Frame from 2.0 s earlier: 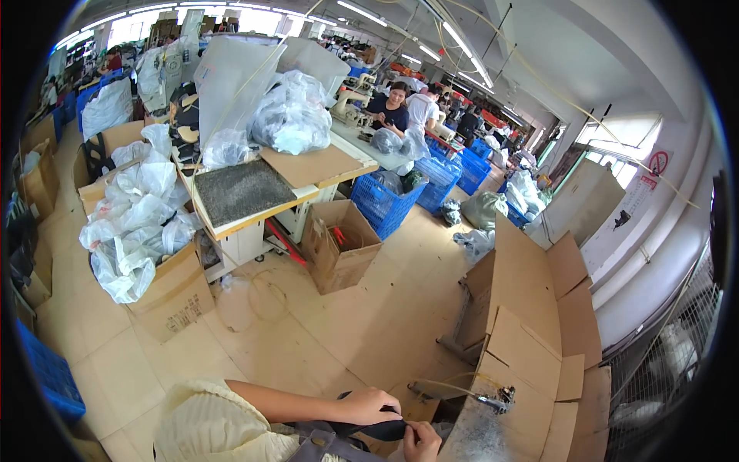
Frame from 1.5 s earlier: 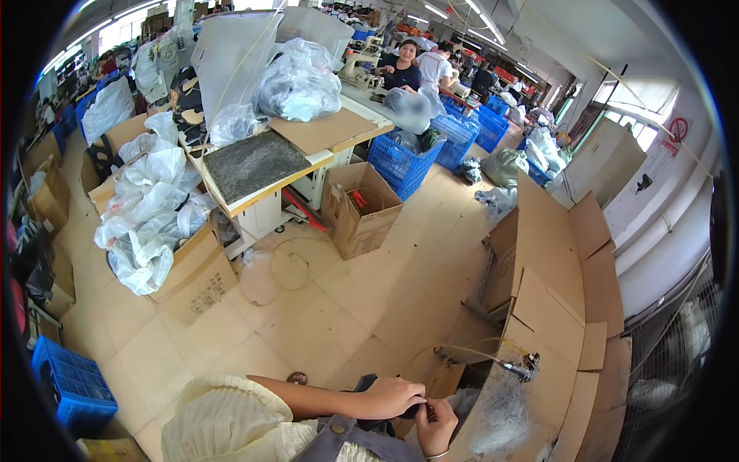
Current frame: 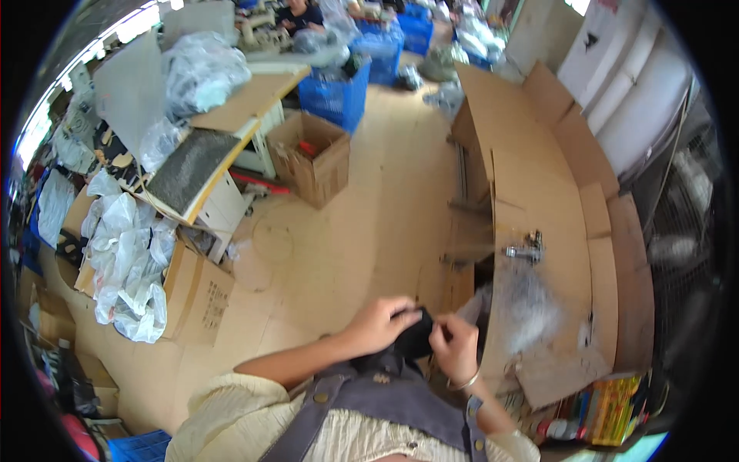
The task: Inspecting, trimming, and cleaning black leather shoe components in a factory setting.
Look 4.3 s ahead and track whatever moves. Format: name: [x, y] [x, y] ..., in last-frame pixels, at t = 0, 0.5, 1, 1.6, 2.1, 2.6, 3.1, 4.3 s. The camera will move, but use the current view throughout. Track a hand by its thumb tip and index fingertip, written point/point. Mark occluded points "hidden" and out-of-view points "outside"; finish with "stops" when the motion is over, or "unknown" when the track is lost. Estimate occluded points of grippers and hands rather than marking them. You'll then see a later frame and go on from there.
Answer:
black leather shoe pieces: [412, 336] [419, 356] [418, 343] [410, 345] [404, 360] [402, 332] [413, 308] [397, 358]
left hand: [418, 317]/[416, 311] [421, 330]/[417, 328] [426, 318]/[426, 315] [419, 314]/[416, 310] [415, 330]/[411, 326] [404, 308]/[402, 306] [403, 301]/[386, 251] [416, 353]/[430, 342]
right hand: [435, 325]/[437, 326] [435, 328]/[442, 319] [440, 314]/[441, 309] [436, 308]/[437, 303] [440, 322]/[438, 322] [450, 314]/[441, 304] [442, 324]/[436, 320] [452, 329]/[459, 319]

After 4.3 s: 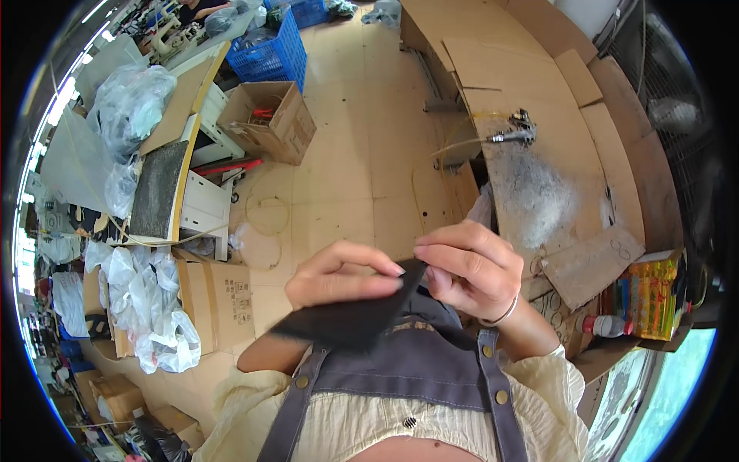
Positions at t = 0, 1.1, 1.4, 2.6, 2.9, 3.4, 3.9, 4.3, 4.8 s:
black leather shoe pieces: [360, 316] [423, 205] [423, 213] [436, 221] [435, 217] [414, 209] [401, 207] [399, 211] [409, 223]
left hand: [384, 303]/[393, 287] [439, 239]/[432, 243] [445, 244]/[437, 257] [456, 275]/[458, 266] [457, 279]/[458, 269] [448, 267]/[453, 259] [447, 265]/[445, 268] [446, 272]/[447, 272] [442, 281]/[438, 285]
right hand: [425, 260]/[424, 248] [450, 250]/[449, 257] [461, 251]/[457, 258] [468, 292]/[468, 294] [479, 289]/[483, 287] [465, 290]/[468, 281] [461, 284]/[468, 270] [460, 281]/[467, 276] [462, 290]/[465, 288]

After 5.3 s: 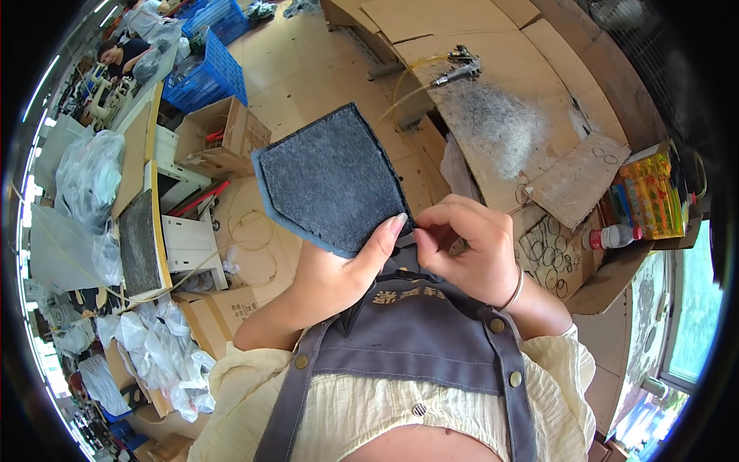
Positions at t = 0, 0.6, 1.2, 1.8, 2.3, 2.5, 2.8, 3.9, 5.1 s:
black leather shoe pieces: [330, 179] [348, 173] [396, 187] [353, 194] [322, 222] [307, 228] [280, 247] [165, 270] [222, 257]
left hand: [394, 226]/[395, 219] [397, 221]/[396, 209] [406, 229]/[404, 218] [375, 218]/[370, 223] [339, 245]/[339, 253] [325, 250]/[323, 258] [289, 274]/[304, 269] [181, 283]/[182, 264] [237, 272]/[248, 264]
right hand: [422, 235]/[424, 223] [428, 220]/[430, 218] [442, 184]/[444, 201] [380, 213]/[380, 216] [345, 248]/[340, 248] [333, 249]/[328, 247] [354, 189]/[349, 186] [345, 151]/[345, 141] [355, 200]/[353, 198]

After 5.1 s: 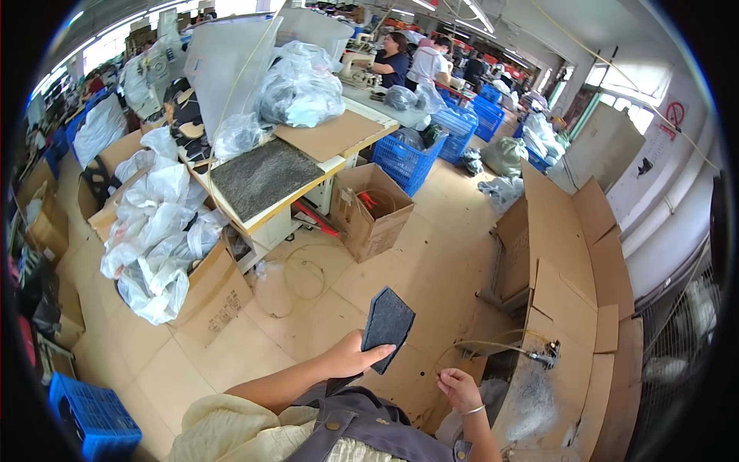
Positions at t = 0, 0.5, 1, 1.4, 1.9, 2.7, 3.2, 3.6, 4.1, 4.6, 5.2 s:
black leather shoe pieces: [387, 326] [439, 373] [437, 370] [388, 332] [442, 345] [481, 398] [486, 409] [471, 402] [432, 371] [453, 329] [508, 261]
left hand: [391, 348]/[392, 349] [439, 395]/[420, 402] [440, 394]/[424, 398] [400, 357]/[399, 344] [444, 374]/[456, 355] [490, 389]/[491, 384] [493, 400]/[502, 387] [476, 394]/[487, 380] [443, 363]/[458, 348] [463, 320]/[472, 310] [513, 255]/[519, 248]
right hand: [444, 375]/[444, 373] [505, 366]/[501, 370] [627, 360]/[633, 344] [463, 333]/[466, 320] [468, 361]/[472, 360] [504, 395]/[508, 392] [511, 392]/[515, 387] [501, 384]/[506, 378] [465, 359]/[469, 353] [480, 321]/[483, 316] [530, 252]/[532, 249]

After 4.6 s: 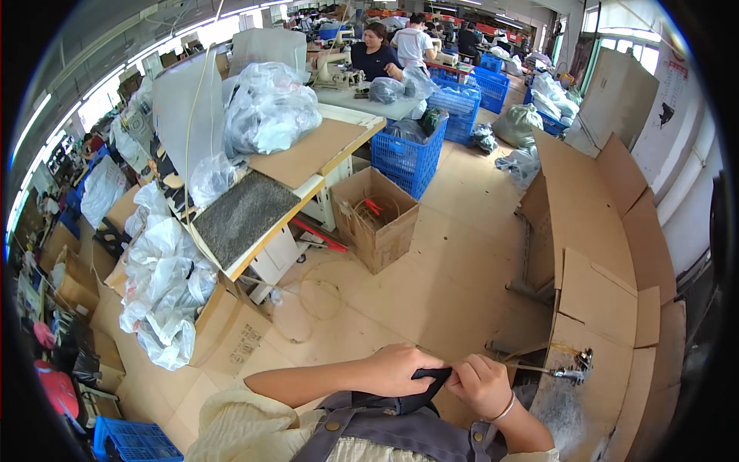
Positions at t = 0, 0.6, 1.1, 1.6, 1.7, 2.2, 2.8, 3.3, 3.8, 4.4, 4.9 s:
black leather shoe pieces: [418, 389] [501, 291] [492, 171] [476, 135] [477, 133] [503, 121] [507, 114] [483, 88] [476, 82] [488, 86] [488, 85]
left hand: [429, 381]/[447, 364] [509, 281]/[519, 267] [493, 165]/[499, 161] [476, 131]/[479, 130] [475, 127]/[476, 127] [493, 123]/[498, 115] [504, 123]/[511, 119] [481, 94]/[484, 90] [476, 86]/[478, 83] [491, 89]/[494, 86] [488, 89]/[492, 86]
right hand: [459, 375]/[460, 372] [537, 266]/[540, 263] [518, 168]/[518, 164] [485, 130]/[488, 132] [483, 125]/[484, 129] [516, 124]/[512, 116] [521, 116]/[522, 119] [494, 93]/[494, 94] [489, 88]/[488, 88] [499, 93]/[500, 93] [505, 94]/[506, 93]

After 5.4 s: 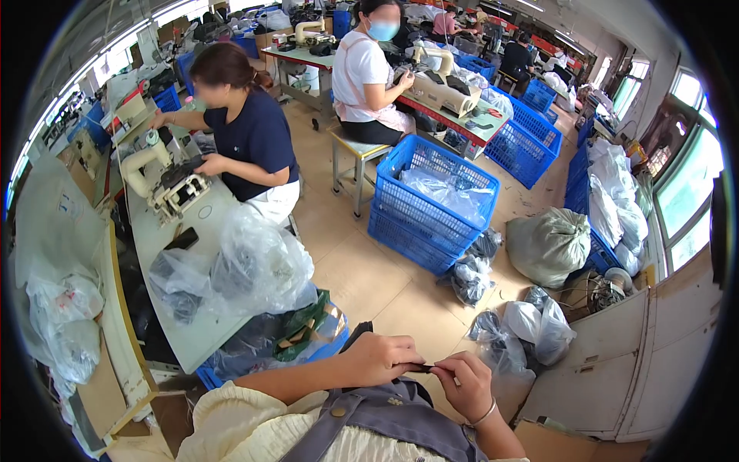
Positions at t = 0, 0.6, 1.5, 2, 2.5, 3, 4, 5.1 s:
black leather shoe pieces: [411, 368] [472, 272] [416, 164] [385, 137] [394, 110] [406, 114] [396, 100] [396, 99]
left hand: [415, 369]/[422, 362] [476, 268]/[467, 266] [411, 163]/[408, 159] [381, 136]/[378, 134] [383, 110]/[380, 110] [395, 109]/[393, 110] [384, 94]/[382, 98] [381, 93]/[380, 98]
right hand: [437, 370]/[442, 365] [482, 262]/[481, 252] [422, 156]/[419, 149] [387, 132]/[390, 127] [396, 103]/[393, 101] [401, 113]/[400, 107] [394, 98]/[391, 91] [393, 99]/[395, 99]

